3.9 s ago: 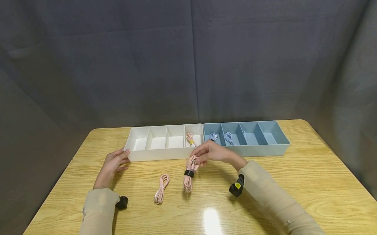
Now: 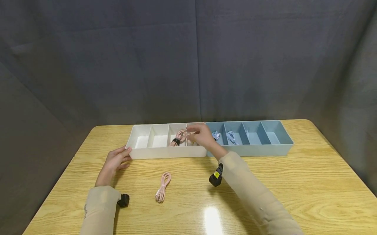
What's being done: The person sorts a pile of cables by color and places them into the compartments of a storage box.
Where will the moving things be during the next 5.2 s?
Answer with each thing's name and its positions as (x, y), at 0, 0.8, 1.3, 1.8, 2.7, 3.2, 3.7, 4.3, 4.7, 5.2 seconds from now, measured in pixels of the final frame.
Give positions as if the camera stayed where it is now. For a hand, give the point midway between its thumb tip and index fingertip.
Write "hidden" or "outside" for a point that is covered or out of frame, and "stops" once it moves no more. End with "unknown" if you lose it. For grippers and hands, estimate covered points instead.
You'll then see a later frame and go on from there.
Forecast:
right hand: (187, 131) (186, 137) (184, 143) (181, 148) (174, 161) (171, 165) (170, 170) (169, 175) stops

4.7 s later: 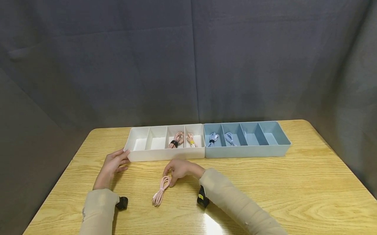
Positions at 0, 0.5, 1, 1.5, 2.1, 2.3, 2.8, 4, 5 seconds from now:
pink cable with white tie: (161, 191) (155, 191) (155, 191) (154, 192) (156, 188) (158, 186) (158, 185) (158, 168) (158, 141)
right hand: (169, 179) (169, 179) (171, 179) (169, 180) (170, 177) (170, 175) (170, 175) (169, 162) (168, 143)

